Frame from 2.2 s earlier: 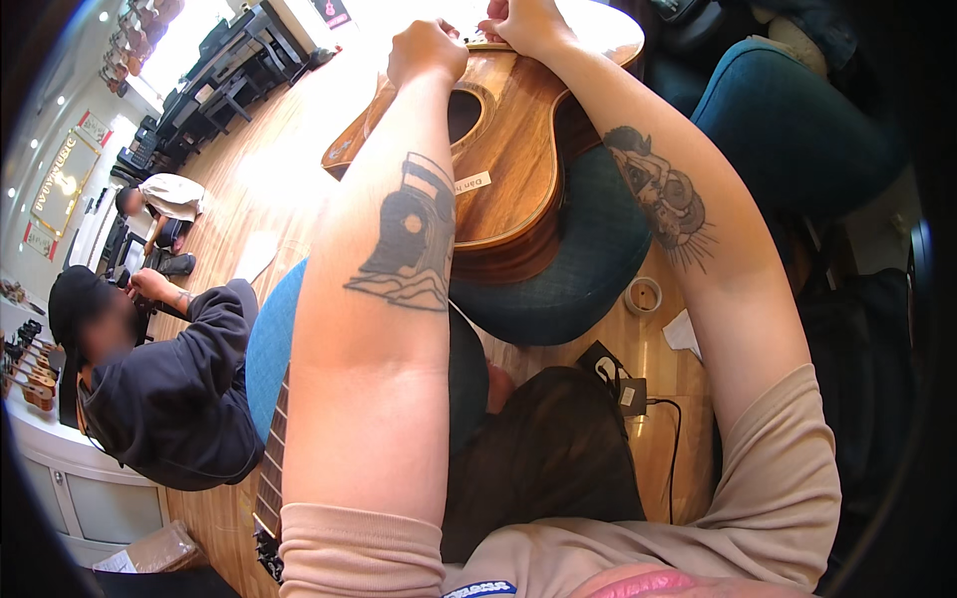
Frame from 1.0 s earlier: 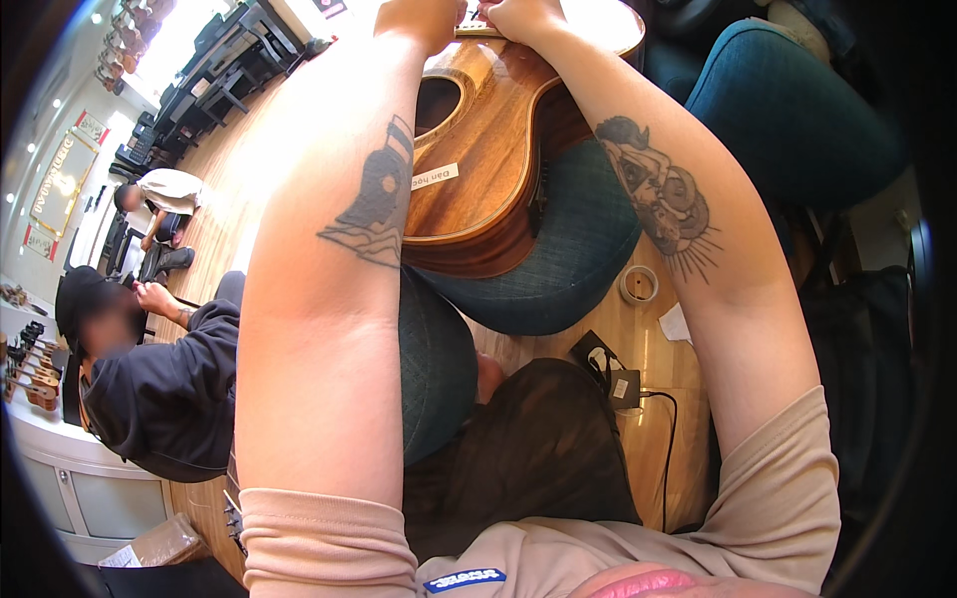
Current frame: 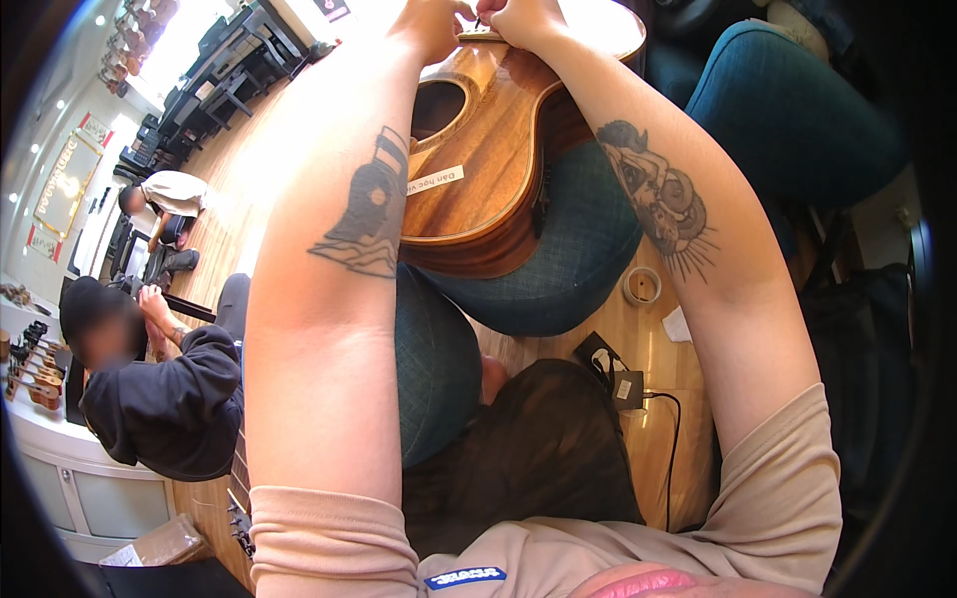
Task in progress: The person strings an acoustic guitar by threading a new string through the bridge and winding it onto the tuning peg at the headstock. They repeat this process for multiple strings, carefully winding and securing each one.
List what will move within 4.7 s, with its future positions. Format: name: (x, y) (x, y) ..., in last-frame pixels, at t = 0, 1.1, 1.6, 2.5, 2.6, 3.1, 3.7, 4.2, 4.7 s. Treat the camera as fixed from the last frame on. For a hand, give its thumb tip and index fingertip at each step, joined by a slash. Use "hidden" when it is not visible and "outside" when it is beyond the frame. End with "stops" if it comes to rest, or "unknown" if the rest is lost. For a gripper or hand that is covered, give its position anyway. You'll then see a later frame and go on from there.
thin steel guitar string: hidden (470, 37) (466, 36) (464, 43) (468, 44) (443, 139) (316, 350) (299, 400) (284, 436)
left hand: (449, 29)/(460, 21) (448, 39)/(448, 19) (448, 36)/(444, 21) (447, 50)/(434, 28) (448, 51)/(431, 29) (441, 166)/(424, 153) (303, 401)/(292, 388) (297, 439)/(291, 430) (284, 459)/(276, 454)
right hand: (487, 9)/(480, 8) (481, 25)/(466, 23) (476, 25)/(459, 26) (484, 39)/(471, 36) (486, 40)/(474, 36) (424, 98)/(408, 79) (334, 300)/(329, 293) (312, 363)/(311, 363) (303, 415)/(286, 420)

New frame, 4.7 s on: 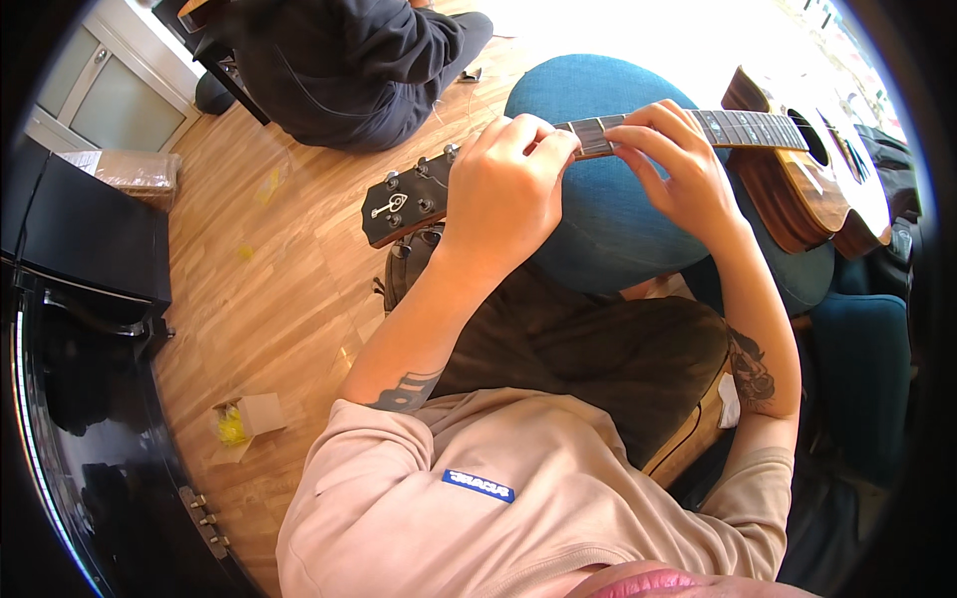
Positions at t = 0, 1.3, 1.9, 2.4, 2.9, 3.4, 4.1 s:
thin steel guitar string: (595, 144) (461, 180) (462, 174) (449, 162) (440, 169) (437, 181) (443, 181)
chrome tuning peg: (423, 163) (423, 163) (441, 173) (434, 175) hidden hidden hidden
left hand: (564, 155)/(570, 145) (417, 160)/(423, 144) (434, 172)/(454, 165) (429, 185)/(435, 170) (440, 196)/(440, 175) (433, 194)/(436, 175) (434, 188)/(440, 175)
right hand: (624, 153)/(617, 139) (491, 174)/(480, 169) (497, 172)/(483, 165) (479, 163)/(460, 157) (454, 170)/(441, 163) (448, 176)/(442, 170) (461, 177)/(455, 172)

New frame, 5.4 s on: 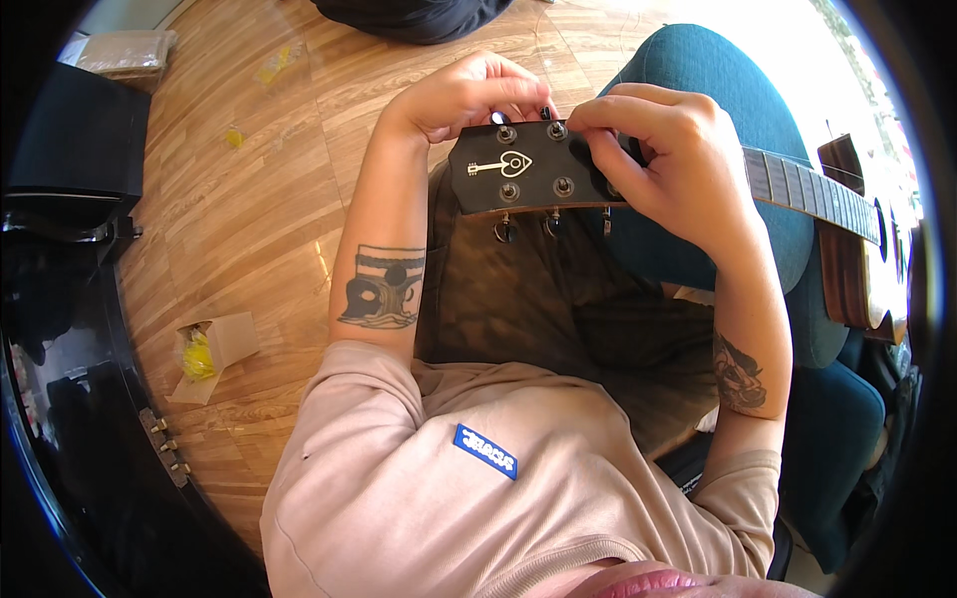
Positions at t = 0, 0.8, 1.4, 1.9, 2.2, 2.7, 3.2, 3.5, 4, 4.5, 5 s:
thin steel guitar string: (573, 129) (579, 147) (583, 146) (582, 140) (582, 139) (584, 141) (580, 146) (582, 146) (584, 148) (581, 158) (577, 160)
left hand: (539, 106)/(552, 115) (540, 127)/(566, 129) (560, 126)/(575, 128) (571, 121)/(581, 122) (539, 119)/(559, 124) (553, 125)/(563, 129) (559, 125)/(574, 129) (544, 125)/(556, 126) (531, 128)/(557, 124) (559, 121)/(572, 122) (553, 118)/(572, 120)
right hand: (598, 131)/(587, 124) (603, 151)/(597, 139) (606, 149)/(603, 142) (605, 146)/(599, 136) (608, 146)/(603, 137) (607, 145)/(598, 136) (603, 145)/(595, 136) (607, 153)/(597, 139) (612, 159)/(603, 143) (616, 169)/(604, 152) (627, 180)/(599, 159)

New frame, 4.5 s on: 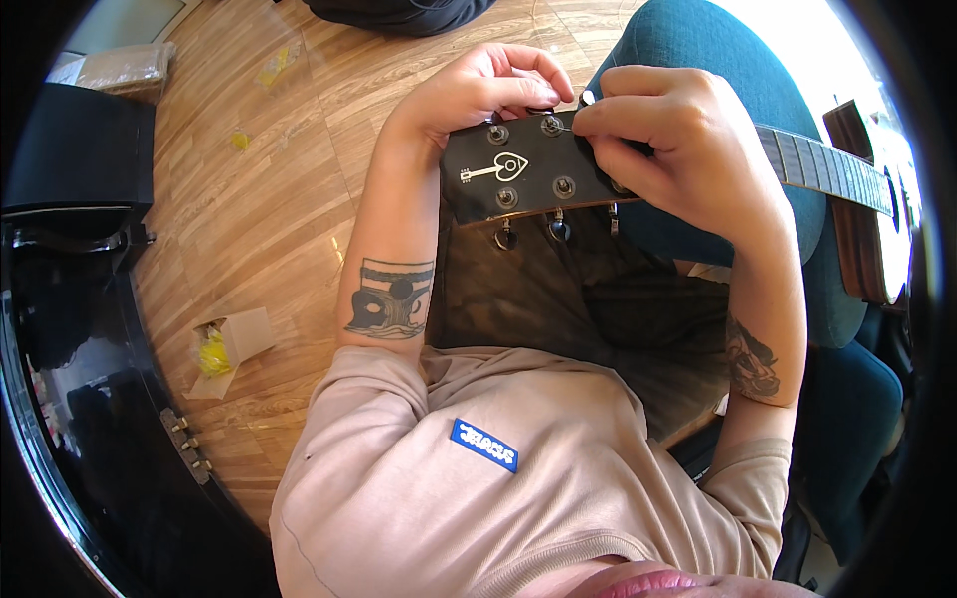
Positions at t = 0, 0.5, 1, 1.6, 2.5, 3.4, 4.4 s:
thin steel guitar string: (574, 132) (571, 134) (571, 129) (571, 121) (673, 136) (648, 130) (659, 128)
chrome tuning peg: (541, 111) (542, 106) (540, 100) (538, 101) (536, 95) (518, 94) (534, 85)
left hand: (553, 98)/(568, 98) (547, 95)/(568, 96) (515, 108)/(556, 95) (541, 90)/(561, 97) (524, 75)/(550, 92) (511, 72)/(536, 87) (510, 85)/(534, 78)
right hand: (610, 140)/(597, 124) (624, 152)/(592, 131) (613, 140)/(600, 134) (610, 134)/(592, 119) (772, 157)/(769, 146) (793, 142)/(792, 143) (792, 135)/(787, 135)

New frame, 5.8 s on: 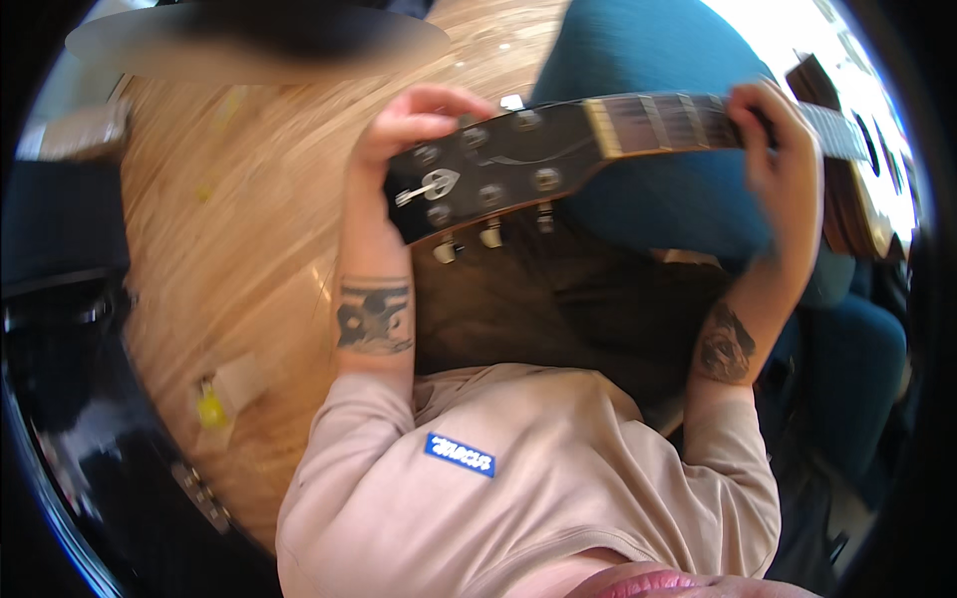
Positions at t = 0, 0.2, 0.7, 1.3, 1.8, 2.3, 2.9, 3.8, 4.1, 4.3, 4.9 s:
thin steel guitar string: (589, 138) (560, 147) (573, 147) (577, 148) (580, 146) (580, 144) (580, 142) (576, 138) (578, 136) (580, 135) (571, 139)
chrome tuning peg: (468, 121) (440, 138) (459, 134) (473, 130) (476, 126) (477, 131) (474, 126) (472, 123) (474, 121) (470, 119) (464, 130)
left hand: (434, 130)/(480, 113) (429, 135)/(458, 128) (462, 123)/(456, 138) (458, 130)/(483, 120) (463, 133)/(493, 115) (474, 125)/(494, 116) (455, 138)/(492, 118) (462, 122)/(486, 120) (483, 112)/(497, 108) (470, 120)/(485, 118) (479, 122)/(493, 123)
right hand: (735, 102)/(734, 97) (717, 99)/(719, 100) (671, 109)/(677, 116) (609, 119)/(613, 124) (614, 115)/(614, 116) (609, 116)/(610, 120) (614, 115)/(615, 118) (607, 111)/(612, 116) unknown

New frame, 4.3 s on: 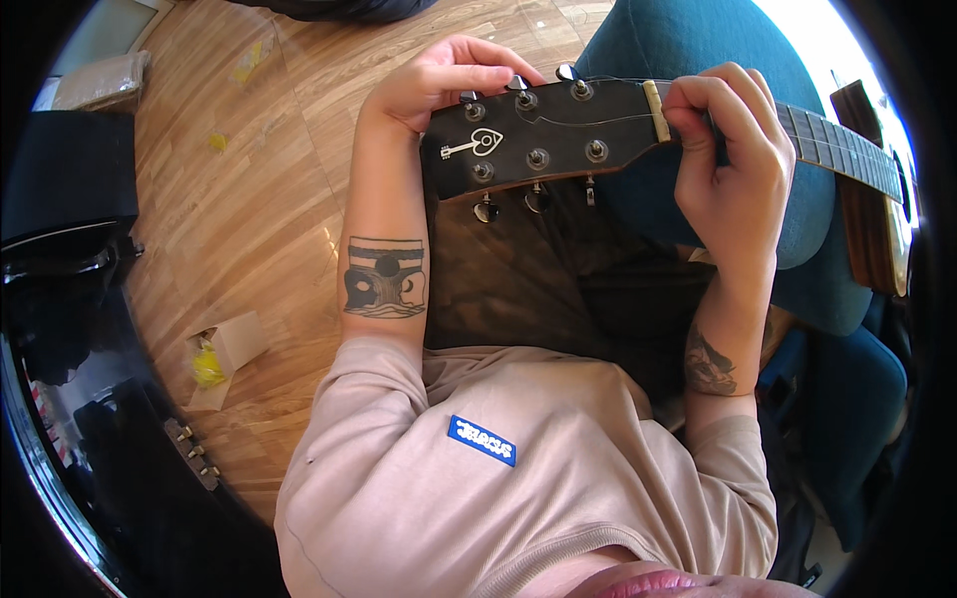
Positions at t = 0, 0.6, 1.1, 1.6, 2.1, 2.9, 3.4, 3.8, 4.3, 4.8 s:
thin steel guitar string: (640, 115) (631, 117) (636, 121) (635, 125) (639, 122) (635, 125) (626, 119) (617, 121) (613, 89) (535, 101)
chrome tuning peg: (517, 84) (510, 94) (510, 95) (504, 99) (503, 93) (504, 97) (514, 91) (515, 93) (515, 93) hidden
left hand: (520, 83)/(534, 85) (529, 88)/(541, 91) (530, 87)/(528, 97) (509, 95)/(522, 94) (503, 89)/(517, 97) (503, 91)/(516, 84) (486, 108)/(502, 100) (501, 123)/(509, 110) (501, 112)/(513, 102) (514, 101)/(526, 90)
right hand: (675, 96)/(678, 100) (672, 100)/(673, 102) (671, 104)/(673, 104) (670, 108)/(675, 111) (669, 106)/(676, 106) (664, 109)/(671, 110) (666, 112)/(672, 115) (664, 115)/(674, 115) (658, 97)/(663, 95) (573, 130)/(566, 110)

